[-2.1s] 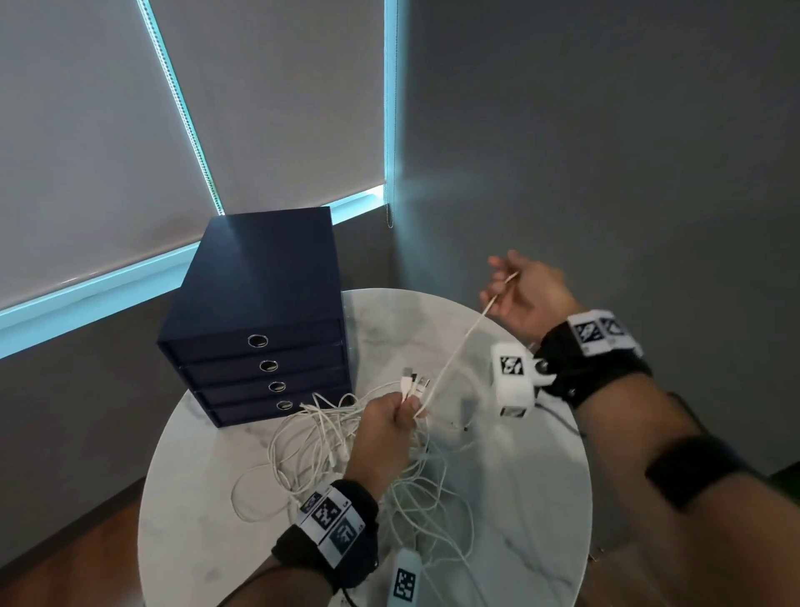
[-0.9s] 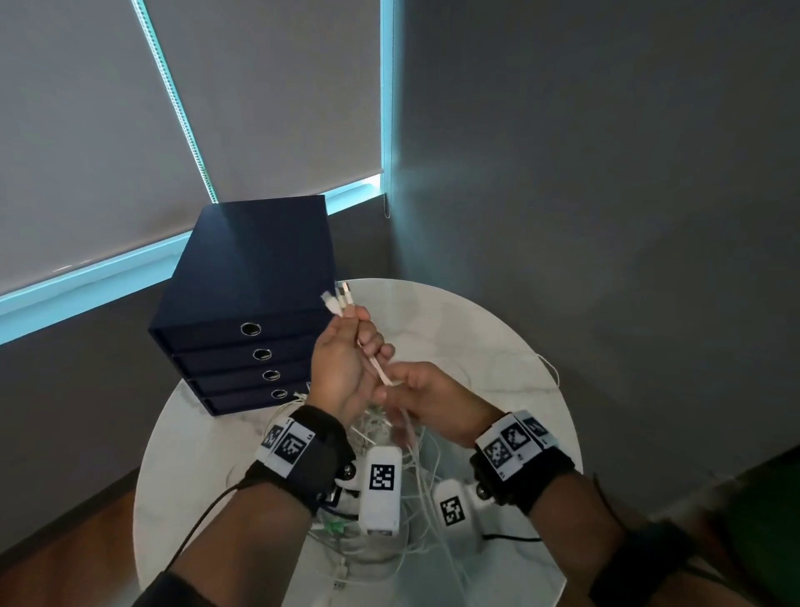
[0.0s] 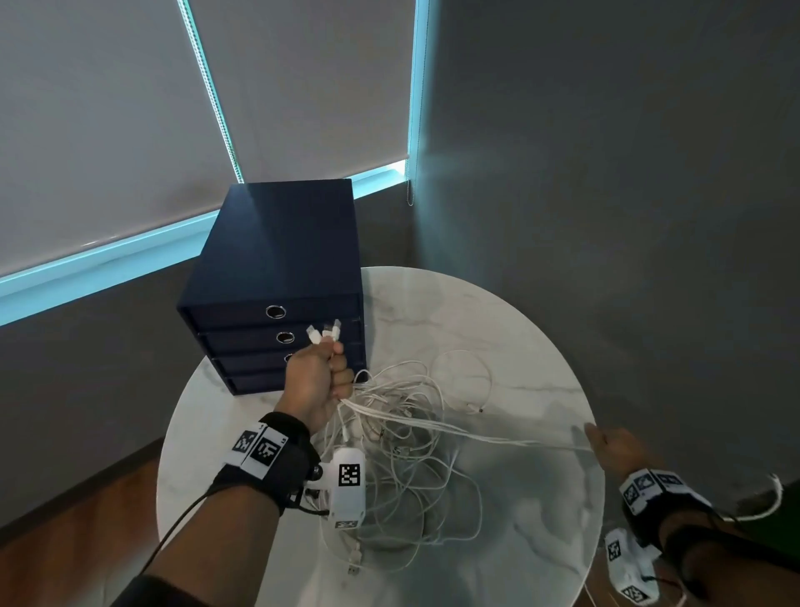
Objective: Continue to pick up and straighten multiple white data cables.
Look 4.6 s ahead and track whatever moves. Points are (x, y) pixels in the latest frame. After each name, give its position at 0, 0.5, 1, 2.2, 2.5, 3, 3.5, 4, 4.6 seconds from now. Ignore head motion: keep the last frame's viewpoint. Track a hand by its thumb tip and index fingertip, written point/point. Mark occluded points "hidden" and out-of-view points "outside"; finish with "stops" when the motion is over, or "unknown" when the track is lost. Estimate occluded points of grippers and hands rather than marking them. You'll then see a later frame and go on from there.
bundle of white data cables: (400, 419) (374, 446) (357, 457) (382, 445) (393, 424) (395, 438) (362, 417) (388, 431) (387, 436)
left hand: (327, 345)/(337, 353) (342, 381)/(350, 391) (316, 385)/(317, 398) (381, 355)/(393, 362) (397, 342)/(407, 354) (376, 358)/(392, 365) (315, 328)/(323, 324) (377, 346)/(391, 350) (369, 360)/(388, 370)
right hand: (589, 424)/(595, 457) (532, 416)/(538, 425) (399, 388)/(395, 396) (512, 245)/(508, 254) (411, 326)/(413, 347) (394, 355)/(394, 352) (492, 425)/(511, 426) (448, 347)/(455, 363) (393, 336)/(383, 352)

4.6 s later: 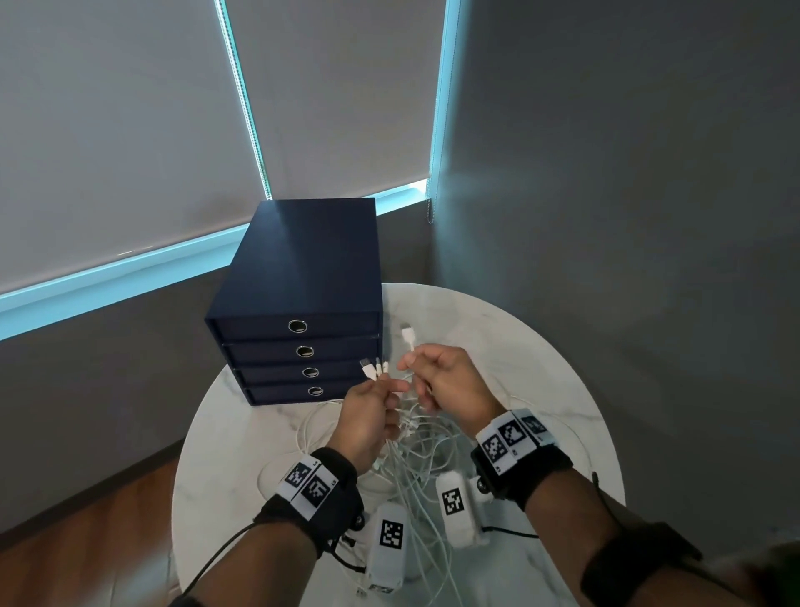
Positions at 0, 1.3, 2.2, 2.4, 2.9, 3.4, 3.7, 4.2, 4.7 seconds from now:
bundle of white data cables: (402, 457) (377, 444) (397, 456) (409, 458) (427, 469) (412, 418) (433, 444) (421, 478) (429, 464)
left hand: (386, 378)/(405, 389) (345, 342)/(361, 366) (393, 372)/(405, 367) (412, 379)/(426, 377) (421, 353)/(428, 376) (330, 322)/(344, 340) (355, 348)/(362, 366) (411, 405)/(411, 427) (415, 386)/(433, 404)
right hand: (412, 356)/(402, 371) (477, 393)/(476, 400) (602, 394)/(602, 393) (657, 457)/(652, 458) (550, 419)/(557, 436) (486, 485)/(522, 517) (592, 493)/(599, 497) (491, 461)/(510, 468) (458, 386)/(454, 400)

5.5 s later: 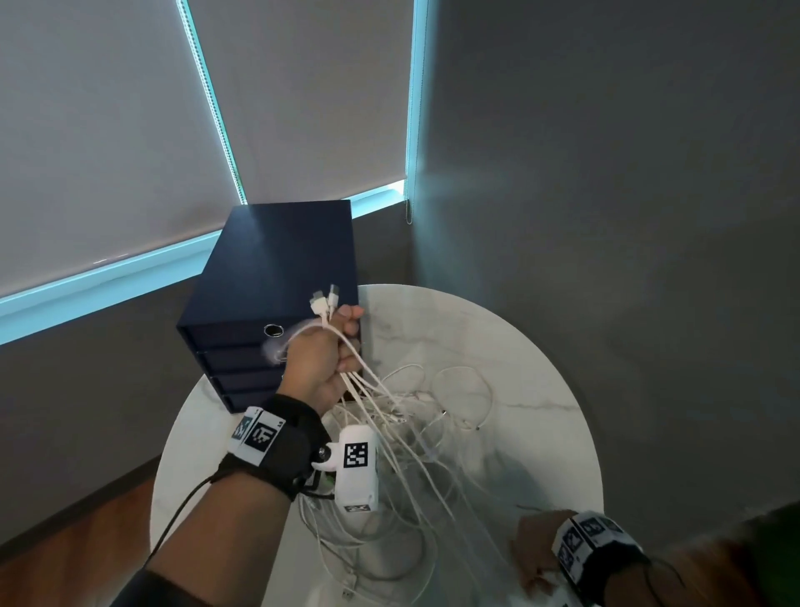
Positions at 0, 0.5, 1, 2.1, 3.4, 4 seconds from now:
bundle of white data cables: (378, 419) (388, 449) (395, 457) (390, 448) (382, 462) (395, 447)
left hand: (343, 316)/(361, 316) (380, 352)/(397, 368) (392, 370)/(405, 384) (376, 350)/(393, 358) (373, 383)/(382, 401) (381, 358)/(399, 369)
right hand: (527, 577)/(503, 533) (474, 460)/(458, 463) (404, 414)/(409, 425) (496, 442)/(494, 458) (529, 361)/(528, 345) (428, 429)/(422, 428)

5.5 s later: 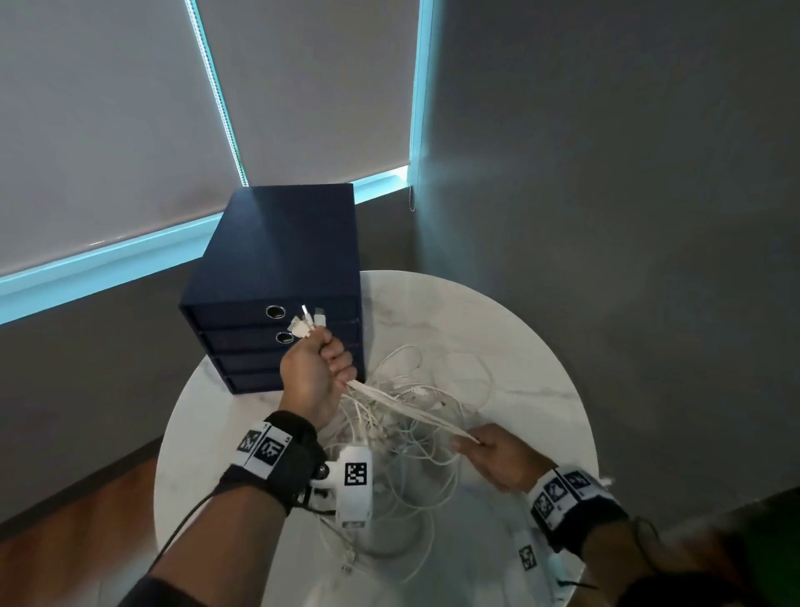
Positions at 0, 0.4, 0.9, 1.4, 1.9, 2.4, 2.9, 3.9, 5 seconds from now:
bundle of white data cables: (398, 407) (422, 441) (413, 468) (400, 461) (399, 460) (415, 441) (404, 437) (398, 436) (399, 442)
left hand: (327, 338)/(323, 343) (349, 385)/(347, 384) (379, 409)/(374, 415) (377, 404)/(370, 408) (376, 401)/(371, 410) (376, 377)/(380, 387) (373, 366)/(380, 369) (364, 348)/(379, 366) (394, 354)/(399, 364)
right hand: (448, 439)/(472, 465) (567, 444)/(571, 457) (479, 421)/(482, 424) (468, 435)/(470, 422) (458, 446)/(467, 447) (429, 331)/(426, 340) (395, 401)/(401, 407) (416, 339)/(415, 326) (478, 340)/(458, 335)

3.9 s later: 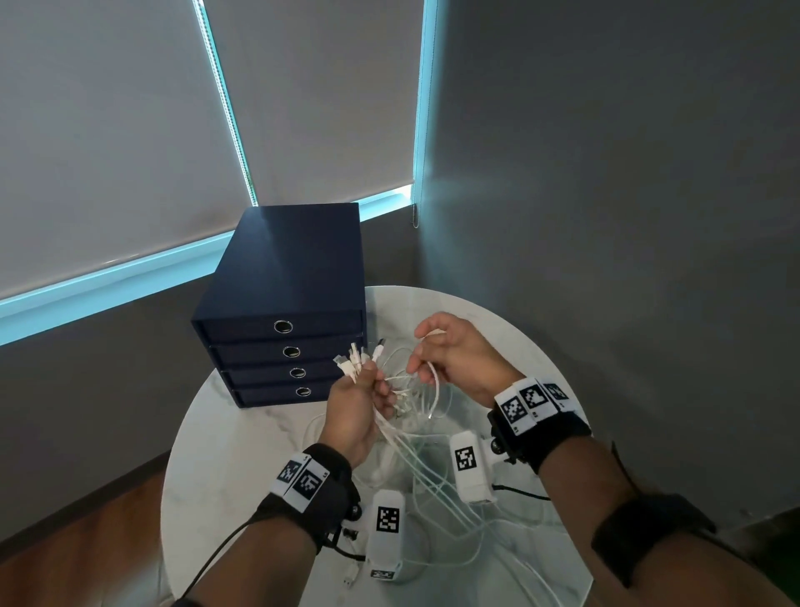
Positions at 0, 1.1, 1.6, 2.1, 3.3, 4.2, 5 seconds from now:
bundle of white data cables: (402, 448) (403, 455) (400, 471) (396, 469) (394, 472) (396, 476) (381, 477)
white cable with green tip: hidden (450, 373) (426, 343) (480, 410) (493, 379) (441, 385) (536, 341)
left hand: (369, 362)/(384, 379) (399, 368)/(403, 378) (404, 390)/(406, 398) (402, 385)/(400, 395) (403, 411)/(401, 410) (425, 409)/(413, 402) (385, 407)/(380, 415)
right hand: (419, 353)/(418, 340) (480, 354)/(461, 349) (456, 318)/(445, 333) (497, 359)/(493, 332) (477, 336)/(480, 340) (440, 368)/(437, 377) (533, 288)/(527, 293)

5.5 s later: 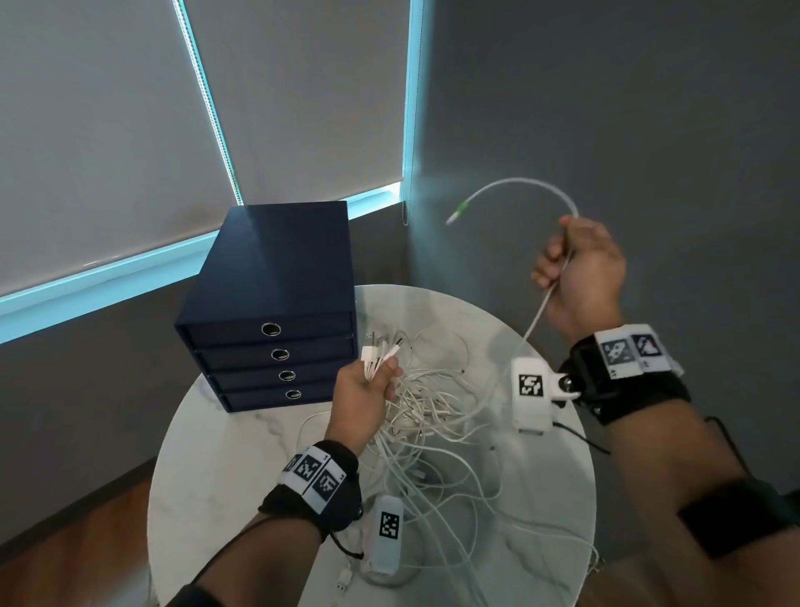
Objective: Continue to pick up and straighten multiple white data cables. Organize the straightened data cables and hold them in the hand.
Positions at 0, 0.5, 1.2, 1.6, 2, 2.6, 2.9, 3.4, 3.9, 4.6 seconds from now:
bundle of white data cables: (394, 463) (333, 487) (403, 443) (387, 402) (405, 405) (424, 447) (422, 442) (416, 458) (381, 406) (390, 446)
white cable with green tip: (550, 294) (627, 337) (599, 545) hidden hidden hidden hidden hidden hidden hidden
left hand: (389, 357)/(396, 377) (298, 390)/(308, 401) (376, 344)/(387, 364) (359, 335)/(368, 348) (314, 318)/(323, 327) (398, 363)/(405, 385) (420, 379)/(427, 408) (412, 411)/(428, 411) (369, 355)/(374, 379) (328, 373)/(338, 376)
right hand: (568, 229)/(565, 226) (708, 295)/(713, 281) (531, 366)/(527, 365) (376, 417)/(387, 440) (492, 456)/(521, 470) (509, 423)/(511, 409) (395, 352)/(390, 331) (389, 368)/(395, 372) (385, 412)/(384, 439) (444, 479)/(460, 494)

